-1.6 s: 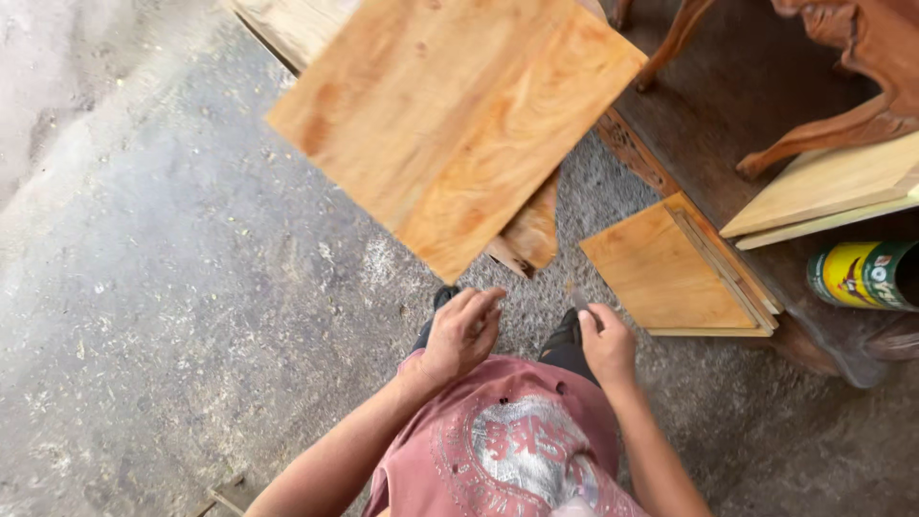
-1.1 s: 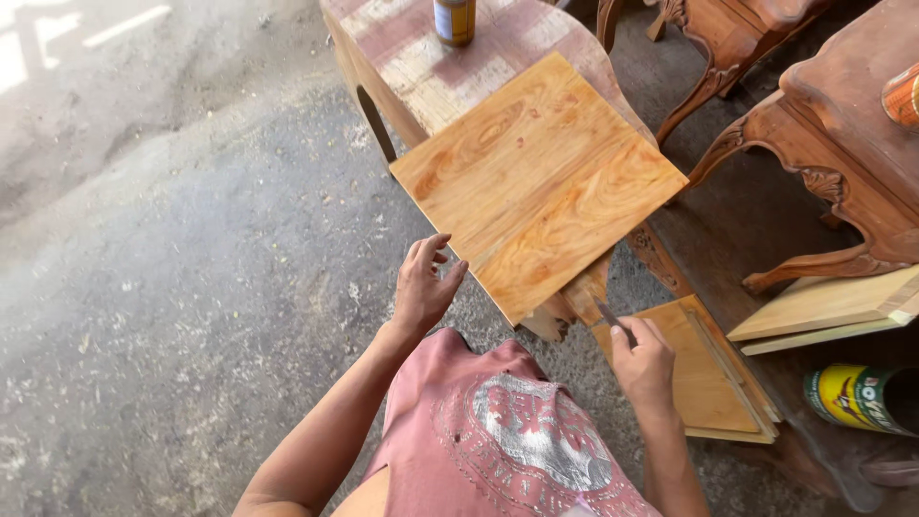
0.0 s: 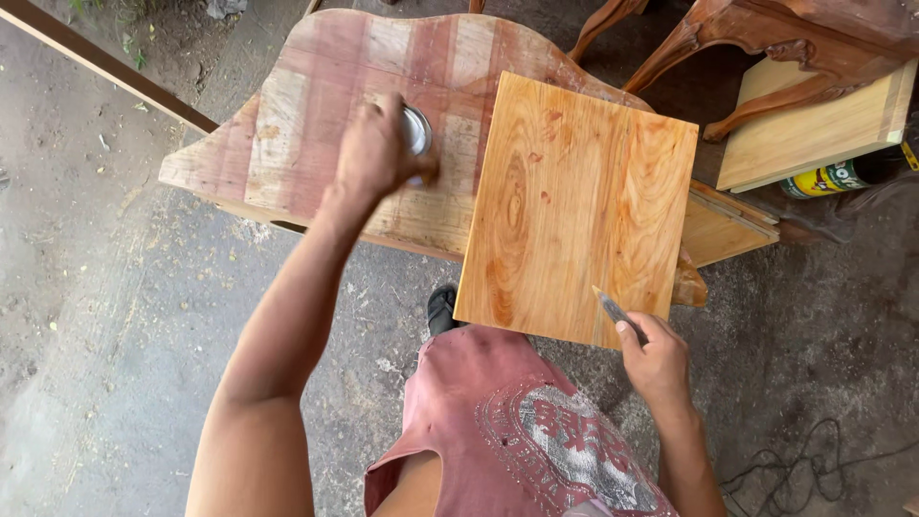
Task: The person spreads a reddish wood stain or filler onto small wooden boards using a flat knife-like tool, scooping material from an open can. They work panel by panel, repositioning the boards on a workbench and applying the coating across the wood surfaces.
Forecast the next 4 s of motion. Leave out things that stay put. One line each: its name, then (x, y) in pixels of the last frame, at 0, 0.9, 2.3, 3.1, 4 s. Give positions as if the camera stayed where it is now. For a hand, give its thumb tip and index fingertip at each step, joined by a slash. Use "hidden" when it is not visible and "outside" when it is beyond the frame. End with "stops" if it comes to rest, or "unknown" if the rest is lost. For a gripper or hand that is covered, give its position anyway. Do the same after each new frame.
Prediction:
flat metal knife: (617, 314) (688, 242) (683, 246) (708, 202) (613, 229)
small can of reddish wood filler: (411, 139) (427, 190) (427, 190) (427, 190) (414, 30)
round metal can lid: (411, 131) (427, 183) (427, 183) (427, 183) outside
square honey-colored wooden board: (579, 210) (580, 220) (568, 154) (564, 67) outside
red-striped curved wooden workbench: (424, 136) (428, 128) (432, 71) outside outside
left hand: (427, 169)/(391, 114) (310, 70)/(282, 69) (345, 14)/(326, 43) outside (415, 40)/outside
right hand: (622, 324)/(627, 313) (704, 205)/(697, 212) (697, 221)/(694, 222) (730, 180)/(724, 186) (609, 222)/(605, 232)

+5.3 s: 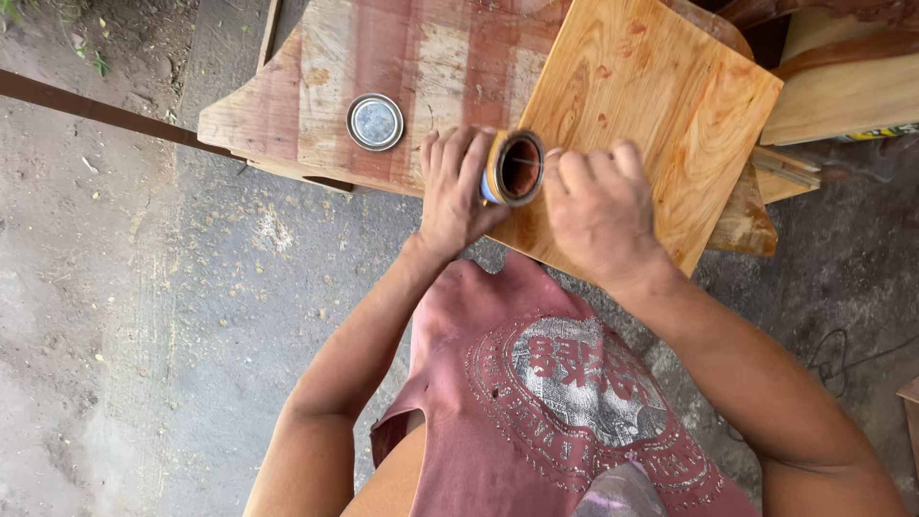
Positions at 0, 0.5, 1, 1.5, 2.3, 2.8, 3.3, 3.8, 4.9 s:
flat metal knife: (546, 164) (613, 207) (555, 218) (536, 237) (543, 266) (563, 258) (555, 217) (563, 239) (628, 232)
small can of reddish wood filler: (510, 168) (376, 193) (323, 231) (395, 217) (414, 221) (492, 239) (540, 241) (525, 207) (514, 220)
left hand: (506, 202)/(489, 131) (418, 217)/(359, 171) (358, 243)/(281, 212) (416, 243)/(356, 187) (428, 245)/(376, 190) (470, 265)/(452, 198) (504, 264)/(512, 190) (510, 228)/(532, 184) (521, 244)/(513, 165)
right hand: (552, 173)/(552, 160) (638, 216)/(635, 205) (569, 235)/(559, 216) (551, 249)/(538, 233) (567, 264)/(557, 251) (588, 280)/(577, 257) (579, 248)/(573, 212) (580, 259)/(575, 229) (641, 259)/(624, 230)

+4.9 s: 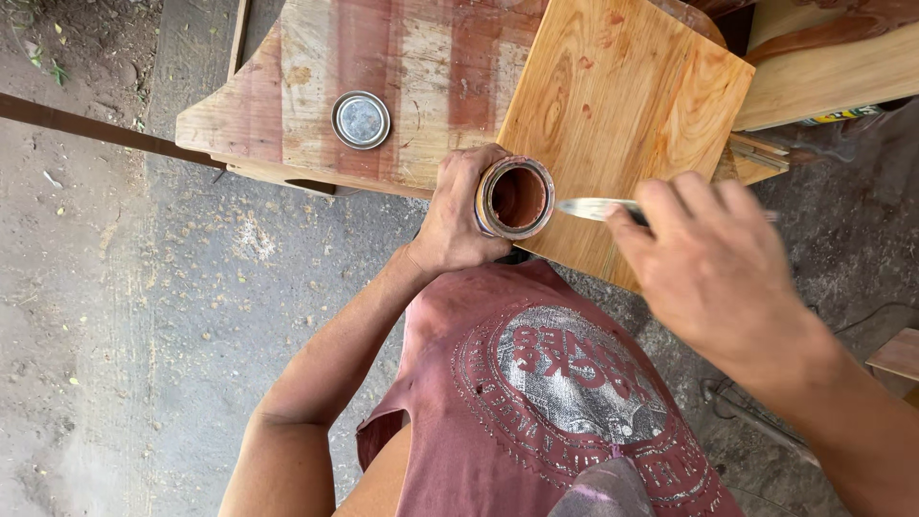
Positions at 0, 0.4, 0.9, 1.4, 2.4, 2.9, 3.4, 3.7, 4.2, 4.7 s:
flat metal knife: (617, 211) (544, 238) (614, 195) (542, 208) (629, 212) (604, 162) (610, 138) (590, 157) (591, 161) (589, 136)
small can of reddish wood filler: (513, 198) (519, 203) (497, 202) (529, 216) (493, 199) (485, 166) stops
left hand: (512, 231)/(500, 152) (526, 231)/(513, 162) (499, 242)/(488, 157) (526, 254)/(530, 176) (512, 239)/(461, 178) (511, 192)/(456, 154) (513, 193)/(462, 160) stops
right hand: (631, 236)/(614, 209) (570, 251)/(565, 221) (627, 199)/(625, 180) (555, 233)/(553, 199) (640, 217)/(639, 205) (618, 167)/(613, 157) (620, 153)/(613, 137) (607, 166)/(597, 153) (611, 160)/(598, 148) (605, 136)/(596, 126)

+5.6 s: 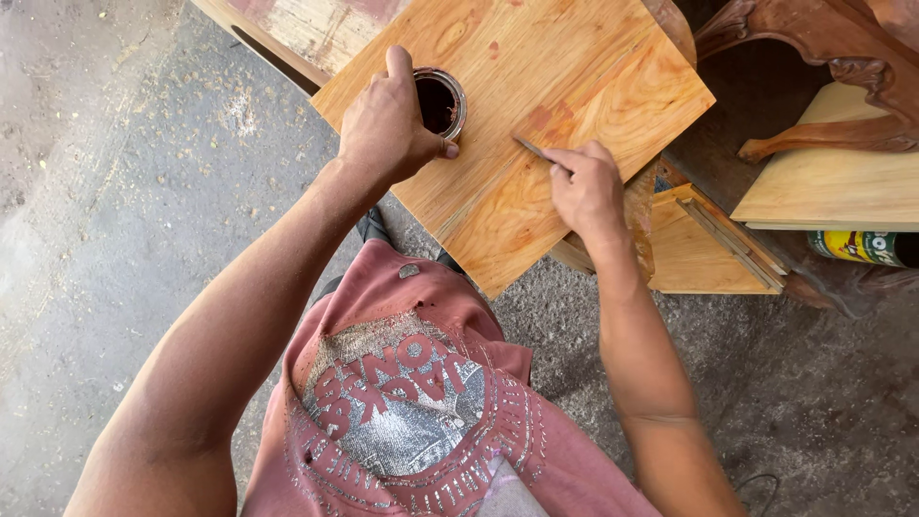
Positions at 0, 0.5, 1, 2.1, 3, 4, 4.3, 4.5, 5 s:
flat metal knife: (540, 152) (552, 157) (513, 197) (535, 181) (551, 164) (602, 206) (611, 201) (619, 210) (534, 218)
left hand: (453, 154)/(403, 79) (457, 153)/(406, 79) (456, 154)/(405, 79) (457, 155)/(408, 69) (460, 150)/(409, 73) (441, 155)/(391, 63) stops
right hand: (563, 161)/(555, 145) (557, 186)/(554, 163) (542, 205)/(532, 184) (554, 203)/(546, 179) (554, 192)/(547, 168) (611, 233)/(610, 209) (620, 228)/(616, 208) (614, 233)/(608, 216) (546, 226)/(539, 211)

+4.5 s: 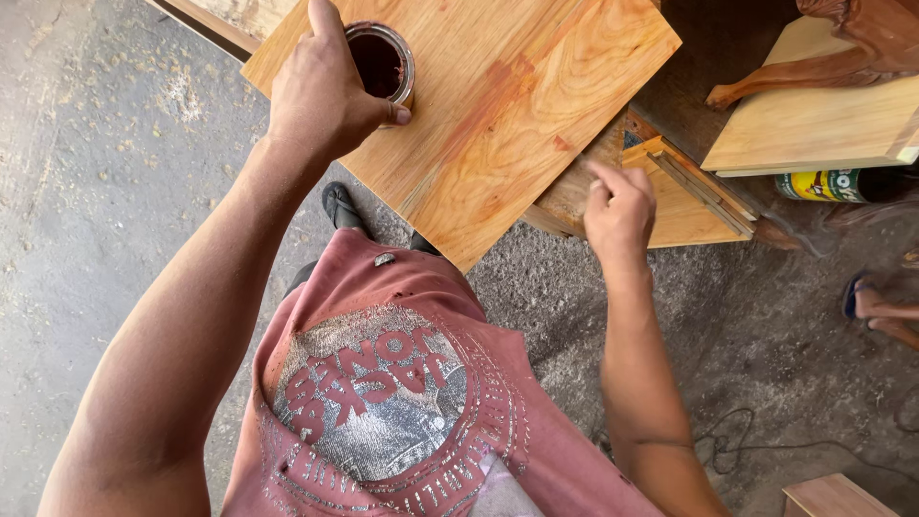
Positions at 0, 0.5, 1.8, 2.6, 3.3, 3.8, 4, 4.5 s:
flat metal knife: (590, 167) (503, 181) (497, 155) (466, 208) (458, 216) (475, 194) (452, 188) (443, 206)
small can of reddish wood filler: (375, 66) (379, 60) (419, 47) (443, 47) stops
left hand: (402, 118)/(333, 21) (405, 110)/(338, 17) (441, 95)/(388, 7) (468, 98)/(411, 5) (471, 106)/(412, 18) (473, 106)/(413, 15) stops
right hand: (586, 191)/(579, 173) (516, 189)/(508, 174) (499, 184)/(492, 166) (489, 220)/(481, 203) (477, 233)/(465, 211) (484, 223)/(478, 202) (466, 215)/(457, 195) (462, 211)/(446, 199)

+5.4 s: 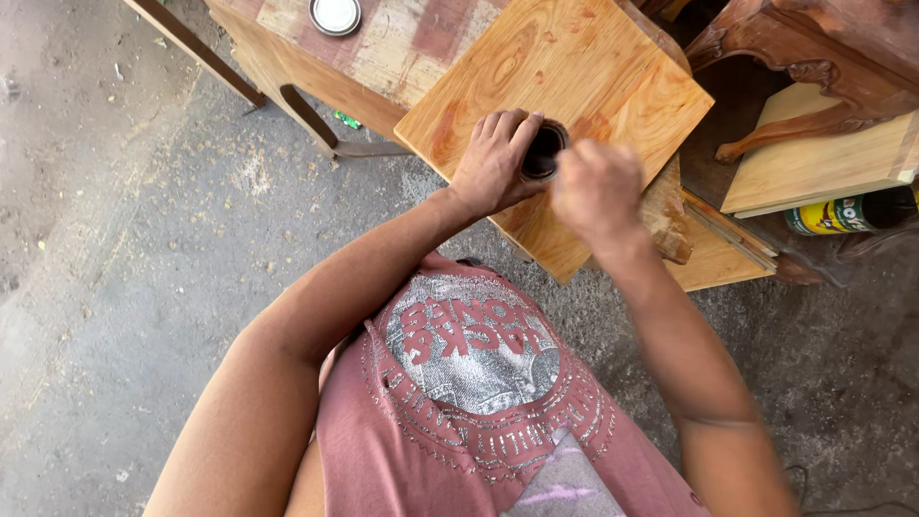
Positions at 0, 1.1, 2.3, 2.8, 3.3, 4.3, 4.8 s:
flat metal knife: hidden (556, 191) (546, 206) (523, 210) (527, 242) (550, 187) (560, 160)
small can of reddish wood filler: (541, 149) (520, 122) (523, 122) (523, 121) (525, 122) (516, 123) (514, 121)
left hand: (546, 185)/(537, 114) (533, 161)/(505, 95) (536, 160)/(507, 92) (537, 159)/(508, 95) (538, 161)/(509, 94) (529, 160)/(500, 95) (526, 158)/(497, 93)
right hand: (563, 166)/(567, 173) (573, 210)/(565, 192) (553, 225)/(547, 210) (540, 232)/(531, 217) (545, 254)/(535, 237) (566, 197)/(556, 181) (575, 179)/(564, 166)

